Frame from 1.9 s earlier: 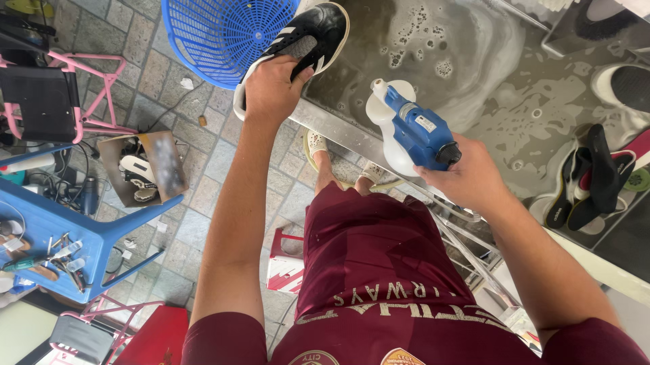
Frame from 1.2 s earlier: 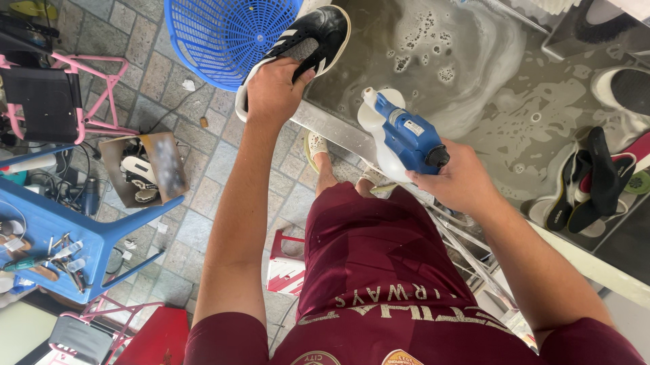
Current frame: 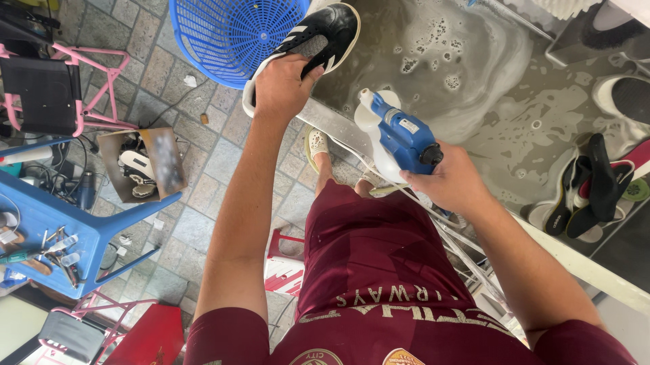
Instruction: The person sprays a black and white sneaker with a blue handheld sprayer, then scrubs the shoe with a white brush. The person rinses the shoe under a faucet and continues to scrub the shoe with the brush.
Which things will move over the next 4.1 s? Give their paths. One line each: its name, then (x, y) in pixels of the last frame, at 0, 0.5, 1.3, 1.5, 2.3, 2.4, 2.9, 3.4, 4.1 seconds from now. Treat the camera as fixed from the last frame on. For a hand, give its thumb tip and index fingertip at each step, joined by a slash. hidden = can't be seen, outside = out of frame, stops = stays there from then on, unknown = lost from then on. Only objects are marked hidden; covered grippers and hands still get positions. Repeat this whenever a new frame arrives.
black and white sneaker: (309, 49) (310, 48) (300, 41) (297, 38) (316, 48) (318, 46) (316, 46) stops
blue handheld sprayer with white bottle: (400, 135) (403, 133) (415, 142) (416, 140) (413, 130) (415, 128) (404, 127) (388, 129) (383, 126)
left hand: (321, 69)/(310, 71) (323, 69)/(311, 72) (302, 89)/(288, 81) (295, 79)/(282, 61) (316, 75)/(296, 72) (319, 74)/(298, 72) (316, 76)/(298, 74) stops
right hand: (404, 175)/(408, 156) (404, 172)/(409, 157) (417, 180)/(423, 167) (417, 180)/(421, 168) (414, 170)/(419, 160) (416, 170)/(423, 158) (407, 167)/(414, 158) (393, 169)/(399, 157) (389, 166)/(396, 155)

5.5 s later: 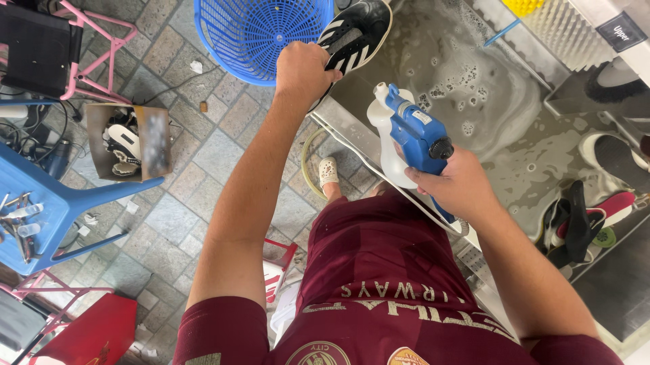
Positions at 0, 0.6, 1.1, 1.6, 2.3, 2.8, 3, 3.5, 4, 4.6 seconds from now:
black and white sneaker: (345, 46) (345, 44) (339, 58) (334, 86) (342, 93) (347, 54) (344, 55) (340, 49) stops
blue handheld sprayer with white bottle: (413, 131) (411, 131) (434, 149) (460, 161) (456, 166) (448, 150) (444, 143) (443, 137) (434, 136) (423, 137)
left hand: (341, 76)/(320, 70) (342, 75)/(320, 71) (335, 69)/(328, 75) (340, 106)/(298, 105) (333, 116)/(312, 66) (343, 74)/(301, 43) (335, 91)/(302, 46) (324, 90)/(292, 55) stops
right hand: (408, 173)/(406, 154) (405, 174)/(408, 158) (428, 187)/(435, 176) (446, 198)/(452, 186) (442, 202)/(446, 187) (435, 190)/(438, 176) (430, 183)/(436, 170) (431, 179)/(435, 165) (421, 176)/(424, 163) (414, 178)/(418, 171)

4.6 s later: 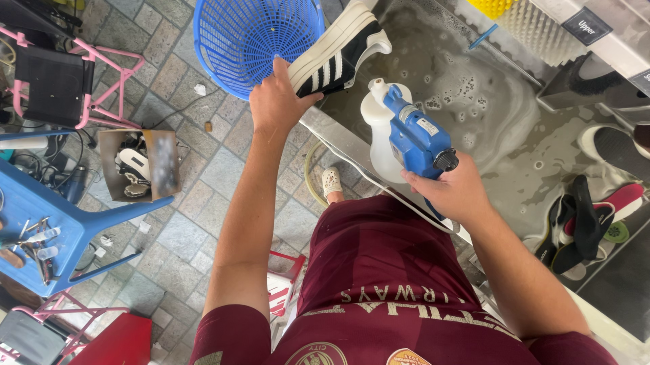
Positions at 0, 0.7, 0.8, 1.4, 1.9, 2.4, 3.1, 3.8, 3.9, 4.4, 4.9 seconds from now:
black and white sneaker: (330, 57) (330, 57) (330, 57) (331, 57) (332, 57) (334, 76) (334, 116) (339, 120) (338, 121) (341, 124) (338, 120)
blue handheld sprayer with white bottle: (412, 137) (409, 135) (410, 134) (406, 132) (397, 134) (432, 139) (434, 142) (409, 160) (415, 163) (426, 167) (424, 167)
left hand: (321, 98)/(286, 70) (322, 98)/(286, 71) (323, 99)/(286, 71) (323, 99)/(288, 72) (324, 100)/(289, 72) (321, 111)/(292, 79) (308, 129)/(312, 129) (318, 139)/(319, 134) (318, 140)/(319, 134) (325, 148)/(326, 133) (319, 119)/(307, 102)
right hand: (407, 177)/(411, 169) (402, 175)/(407, 168) (404, 174)/(408, 166) (402, 173)/(406, 166) (394, 175)/(398, 166) (417, 176)/(425, 152) (413, 169)/(414, 154) (393, 180)/(392, 167) (394, 183)/(391, 171) (401, 189)/(401, 179) (400, 187)/(402, 174)

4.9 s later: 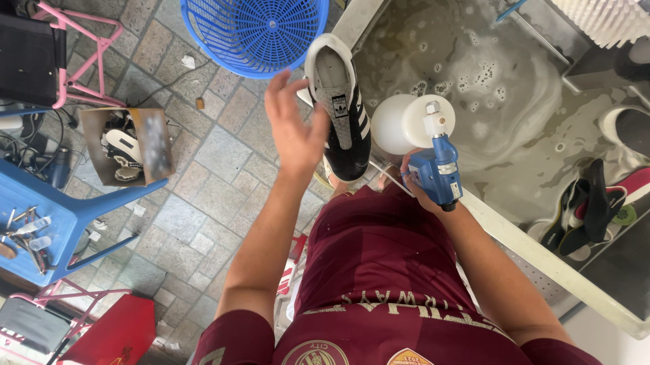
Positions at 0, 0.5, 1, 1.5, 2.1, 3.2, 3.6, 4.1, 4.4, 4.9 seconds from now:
black and white sneaker: (339, 107) (307, 65) (341, 77) (317, 60) (211, 70) (313, 77) (314, 73) (314, 69) (315, 71) (325, 67)
blue handheld sprayer with white bottle: (430, 155) (438, 151) (423, 154) (362, 192) (268, 120) (473, 154) (453, 138) stops
left hand: (319, 107)/(305, 88) (297, 61)/(295, 71) (338, 87)/(318, 91) (291, 67)/(296, 64) (169, 115)/(181, 97) (285, 96)/(295, 89) (292, 81)/(299, 86) (289, 81)/(302, 97) (297, 84)/(245, 128) (304, 83)/(275, 57)
right hand: (404, 175)/(406, 163) (414, 171)/(417, 166) (396, 186)/(398, 178) (350, 214)/(345, 204) (259, 135)/(254, 116) (456, 190)/(456, 176) (443, 176)/(443, 166) (445, 177)/(446, 162) stops

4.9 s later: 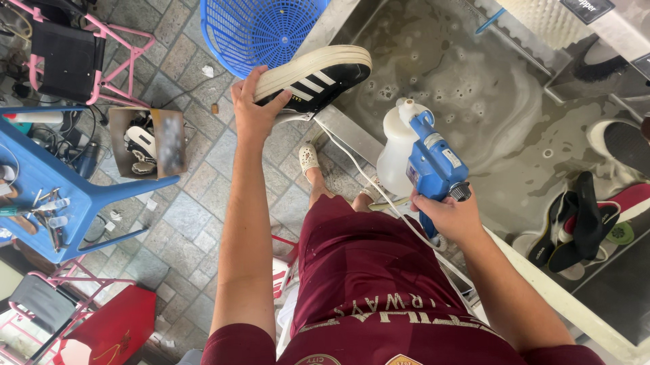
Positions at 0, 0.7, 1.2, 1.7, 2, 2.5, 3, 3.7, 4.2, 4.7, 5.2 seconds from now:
blue handheld sprayer with white bottle: (429, 159) (423, 150) (414, 149) (412, 145) (409, 145) (396, 146) (400, 141) (392, 139) (384, 145) (367, 148) (358, 149)
left hand: (290, 96)/(264, 70) (298, 102)/(268, 82) (299, 102)/(268, 83) (299, 103)/(270, 84) (300, 103)/(270, 84) (301, 103)/(271, 84) (302, 104)/(271, 83) (303, 104)/(272, 84) (303, 95)/(283, 81) (304, 100)/(283, 85) (305, 101)/(284, 84)
right hand: (418, 196)/(419, 181) (411, 188)/(412, 175) (404, 187)/(404, 175) (402, 183)/(402, 175) (400, 183)/(399, 173) (390, 183)/(391, 172) (392, 180)/(393, 170) (386, 177)/(387, 169) (379, 181)/(381, 173) (366, 184)/(369, 177) (357, 184)/(361, 177)

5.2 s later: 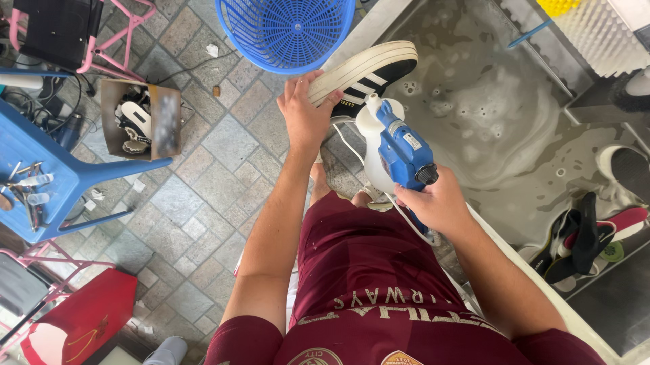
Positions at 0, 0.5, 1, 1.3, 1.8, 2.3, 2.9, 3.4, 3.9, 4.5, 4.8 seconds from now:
blue handheld sprayer with white bottle: (400, 151) (407, 144) (402, 146) (410, 141) (401, 143) (406, 140) (407, 139) (407, 144) (432, 137) (423, 141) (411, 146)
left hand: (341, 94)/(320, 74) (341, 95)/(319, 75) (344, 100)/(312, 80) (334, 105)/(300, 89) (332, 109)/(305, 94) (336, 111)/(303, 89) (338, 111)/(302, 88) (335, 109)/(303, 87) stops
right hand: (397, 188)/(400, 180) (402, 182)/(404, 174) (399, 184)/(400, 177) (404, 180)/(406, 172) (400, 182)/(401, 175) (402, 179)/(403, 174) (402, 178)/(403, 173) (403, 183)/(404, 174) (421, 178)/(423, 168) (414, 181)/(415, 173) (406, 185)/(407, 175)

